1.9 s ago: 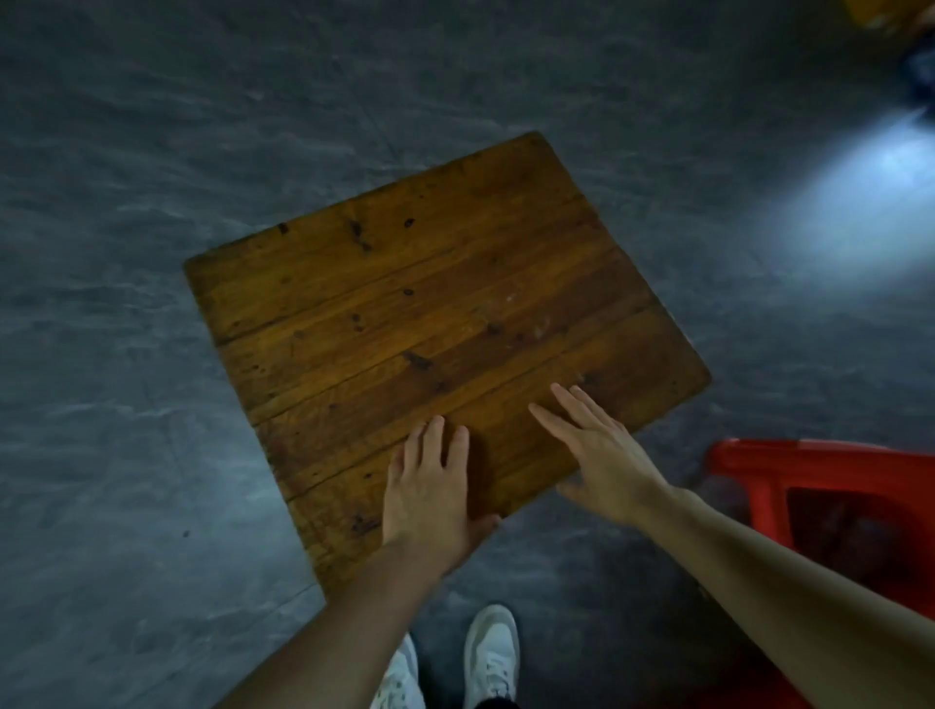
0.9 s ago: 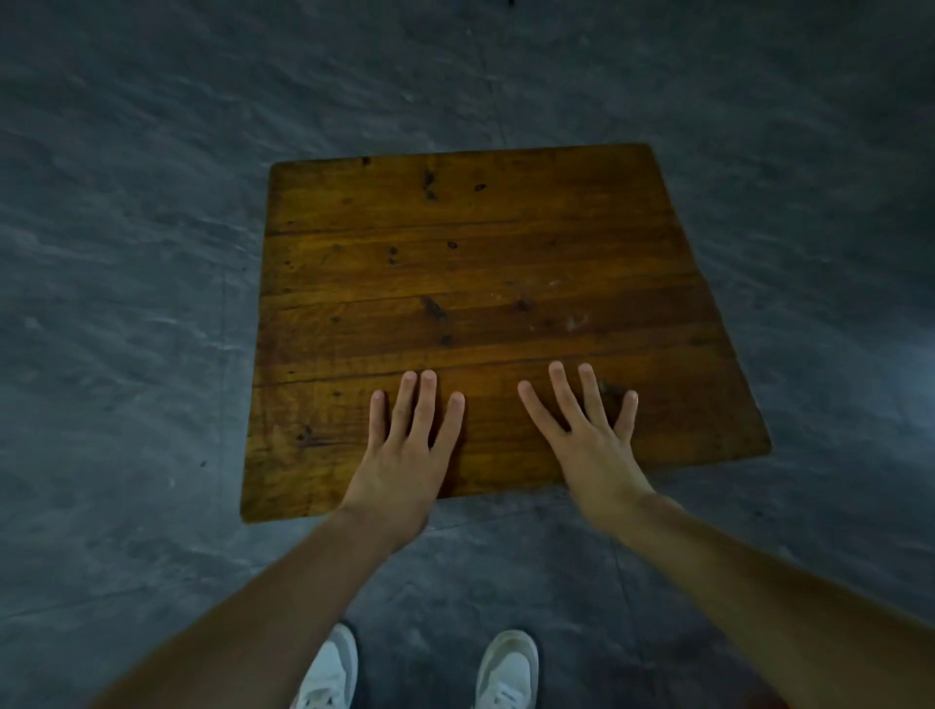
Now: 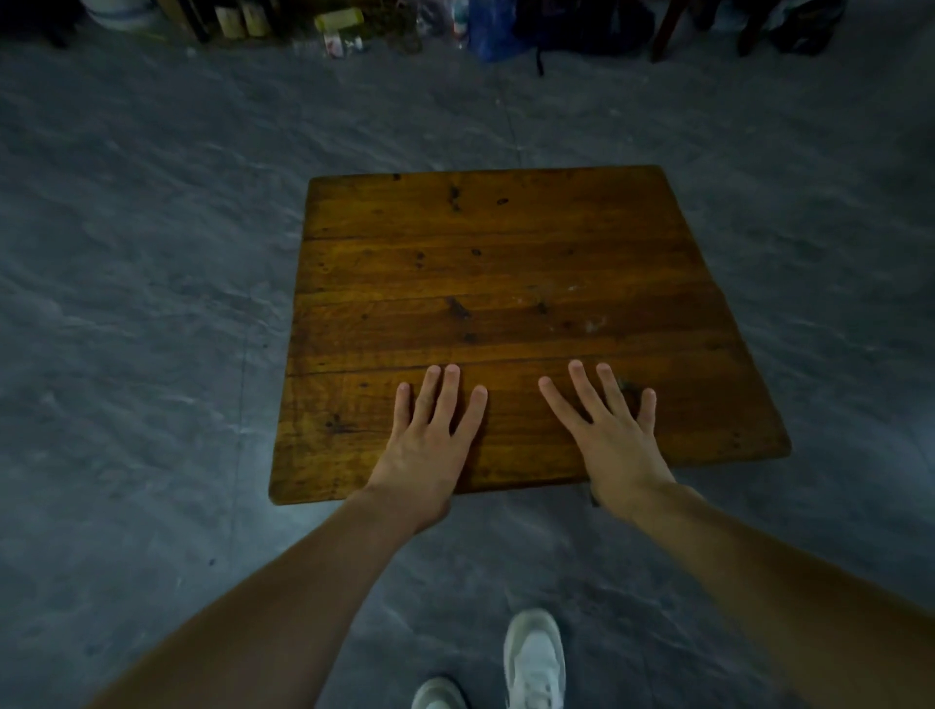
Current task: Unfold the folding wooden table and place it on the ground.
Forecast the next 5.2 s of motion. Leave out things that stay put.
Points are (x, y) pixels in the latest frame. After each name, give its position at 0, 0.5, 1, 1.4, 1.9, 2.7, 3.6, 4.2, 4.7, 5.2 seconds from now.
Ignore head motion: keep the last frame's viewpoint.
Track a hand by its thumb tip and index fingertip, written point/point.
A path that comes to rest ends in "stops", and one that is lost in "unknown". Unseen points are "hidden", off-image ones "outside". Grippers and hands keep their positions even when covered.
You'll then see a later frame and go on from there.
folding wooden table: (507, 310) (515, 198) (519, 233) (506, 203) (492, 178) (471, 90) (465, 84) (470, 100) (466, 107) (463, 118)
left hand: (435, 473)/(477, 378) (476, 344)/(498, 245) (478, 374)/(504, 292) (427, 335)/(477, 261) (417, 322)/(453, 226) (419, 221)/(448, 130) (416, 199)/(444, 124) (432, 230)/(450, 144) (424, 224)/(446, 153) (446, 217)/(427, 156)
right hand: (600, 460)/(552, 371) (618, 306)/(560, 231) (619, 356)/(565, 279) (570, 351)/(537, 272) (564, 298)/(516, 227) (554, 197)/(500, 130) (546, 196)/(495, 126) (556, 212)/(504, 146) (549, 221)/(500, 153) (490, 201)/(493, 134)

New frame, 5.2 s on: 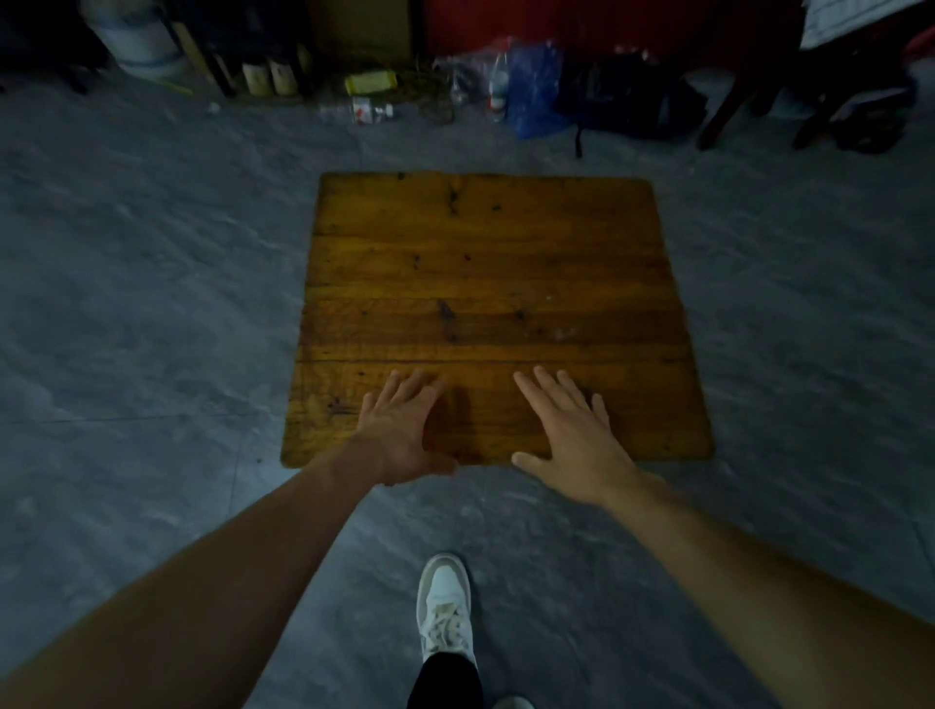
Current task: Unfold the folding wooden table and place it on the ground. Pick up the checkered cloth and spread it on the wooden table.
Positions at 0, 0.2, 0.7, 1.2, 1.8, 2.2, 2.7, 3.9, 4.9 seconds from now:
left hand: (458, 466)/(443, 371) (430, 435)/(397, 347) unknown
right hand: (511, 452)/(522, 367) (544, 390)/(563, 306) unknown

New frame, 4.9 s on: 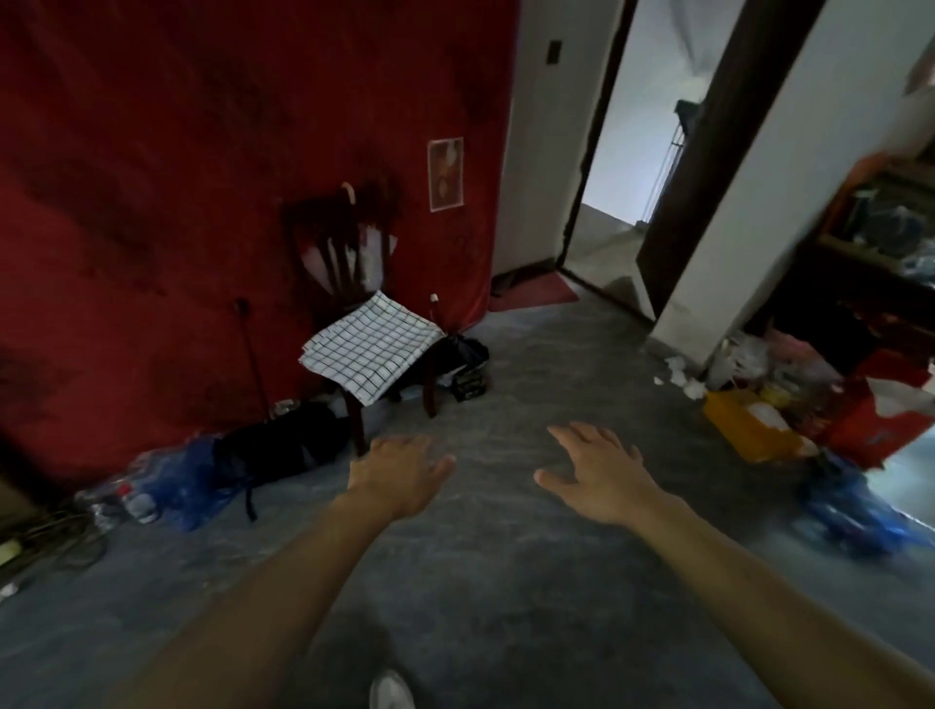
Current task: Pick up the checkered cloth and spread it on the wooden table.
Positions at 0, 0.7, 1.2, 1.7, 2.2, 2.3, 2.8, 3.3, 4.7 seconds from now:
left hand: (454, 456)/(428, 440) (314, 342)/(300, 341) (296, 286)/(290, 282) (289, 305)/(289, 303) (305, 348)/(312, 338) (311, 355)/(321, 342) (308, 372)/(326, 361) (322, 344)/(324, 343) (325, 308)/(332, 306)
right hand: (533, 469)/(551, 421) (372, 313)/(388, 294) (340, 259)/(352, 250) (317, 295)/(333, 288) (325, 350)/(341, 342) (325, 356)/(341, 345) (328, 386)/(345, 368) (339, 369)/(343, 362) (354, 352)/(361, 340)

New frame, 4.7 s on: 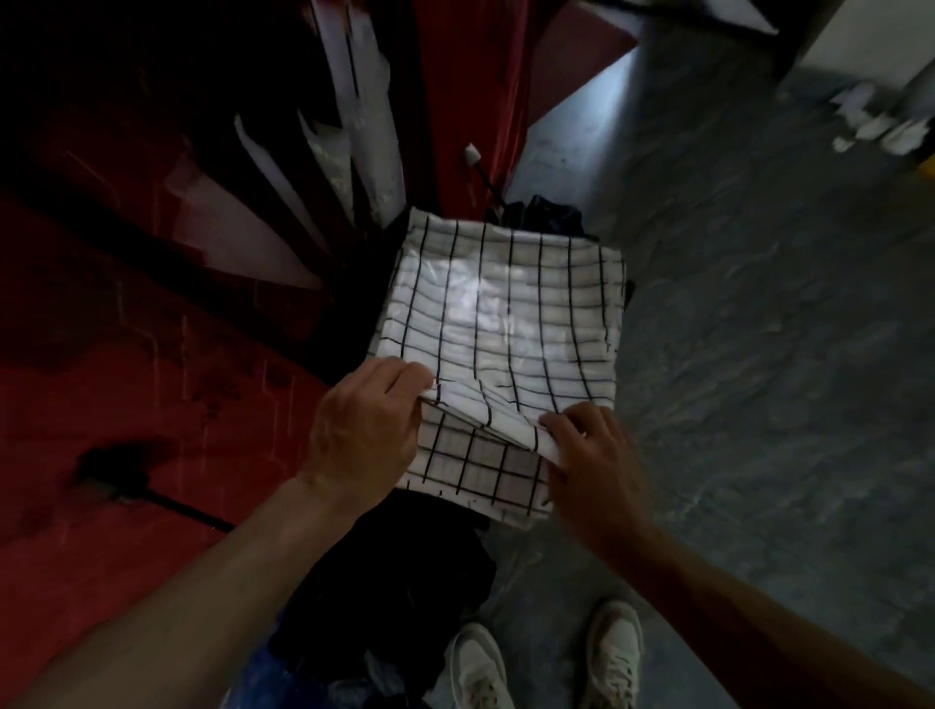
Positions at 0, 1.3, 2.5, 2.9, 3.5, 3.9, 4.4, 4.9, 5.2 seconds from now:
white checkered cloth: (500, 351) outside hidden hidden hidden hidden hidden hidden hidden

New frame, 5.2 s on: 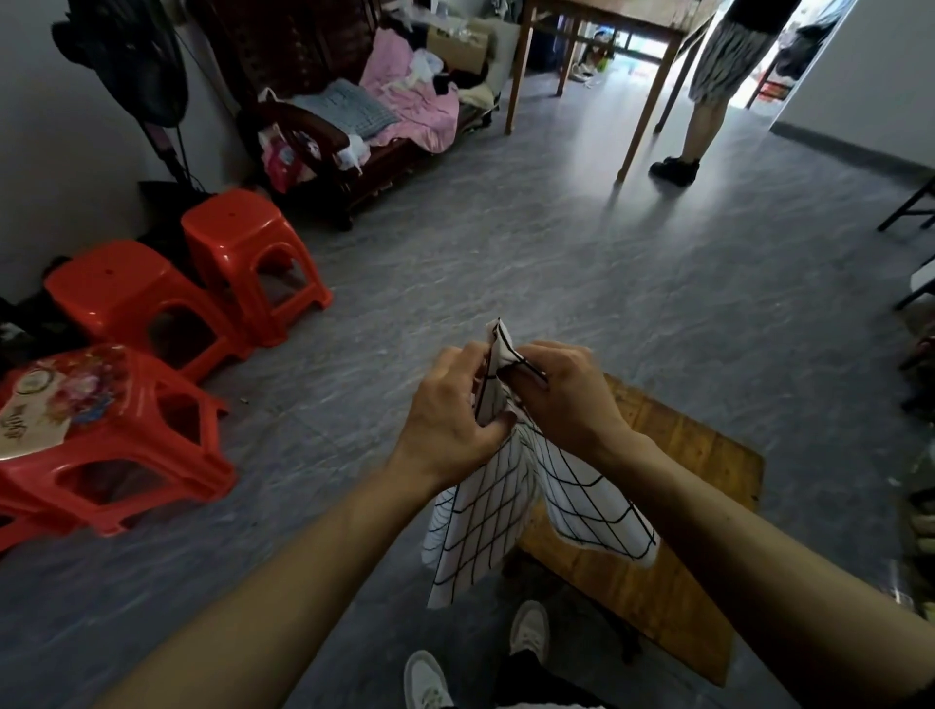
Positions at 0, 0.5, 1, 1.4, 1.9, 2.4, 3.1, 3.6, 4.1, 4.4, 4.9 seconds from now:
white checkered cloth: (511, 490) (503, 437) (547, 346) (573, 303) (631, 240) (707, 205) (800, 276) (752, 372) (703, 443) (671, 474) (666, 515)
left hand: (515, 406)/(506, 357) (440, 332)/(451, 323) (516, 238)/(524, 233) (556, 216)/(553, 209) (618, 192)/(611, 183) (697, 165)/(673, 168) (737, 267)/(736, 251) (688, 382)/(701, 366) (601, 448)/(630, 449) (569, 495)/(593, 493) (548, 537)/(564, 541)
right hand: (502, 361)/(508, 379) (580, 341)/(589, 357) (623, 320)/(631, 322) (666, 277)/(672, 280) (723, 225)/(727, 229) (800, 190)/(807, 196) (922, 310)/(920, 312) (882, 472)/(897, 458) (815, 581)/(815, 561) (784, 624)/(789, 613) (759, 687)/(752, 676)

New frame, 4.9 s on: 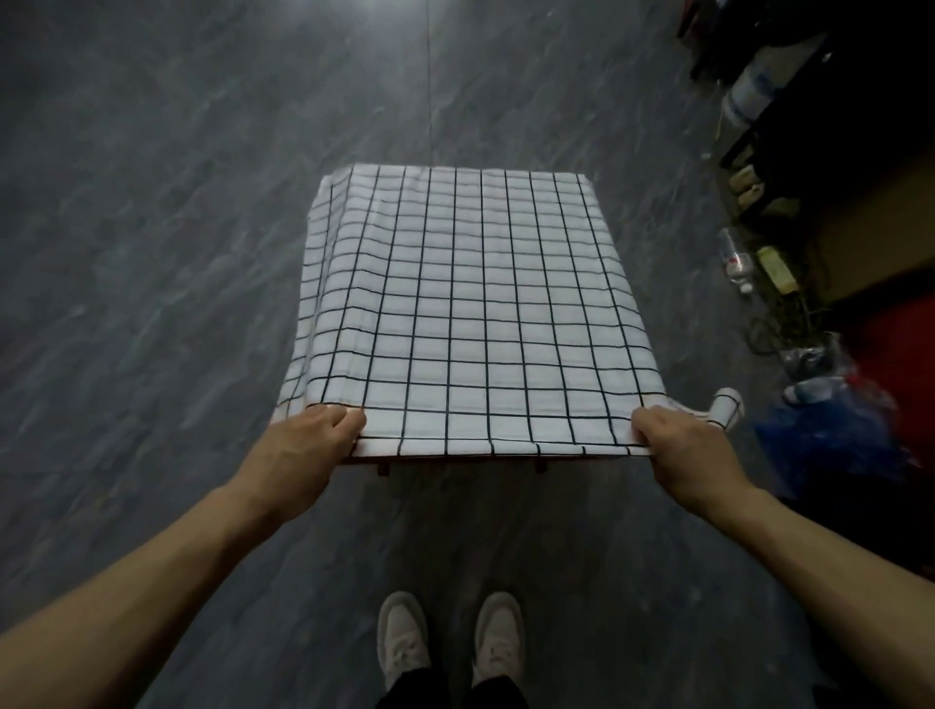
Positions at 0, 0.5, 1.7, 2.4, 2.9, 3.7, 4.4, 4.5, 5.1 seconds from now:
white checkered cloth: (470, 307) (471, 341) (467, 312) (467, 310) (468, 312) (464, 316) (455, 320) stops
left hand: (314, 448)/(344, 436) (345, 555)/(374, 527) (404, 470)/(419, 405) (411, 473)/(415, 454) (420, 472)/(422, 458) (450, 465)/(451, 400) (492, 416)/(470, 369) (496, 397)/(480, 349) (531, 286)/(538, 225)
right hand: (659, 446)/(648, 442) (626, 538)/(624, 524) (632, 455)/(594, 390) (567, 460)/(566, 454) (573, 458)/(571, 461) (556, 467)/(550, 389) (556, 429)/(568, 355) (552, 395)/(565, 334) (558, 281)/(568, 233)

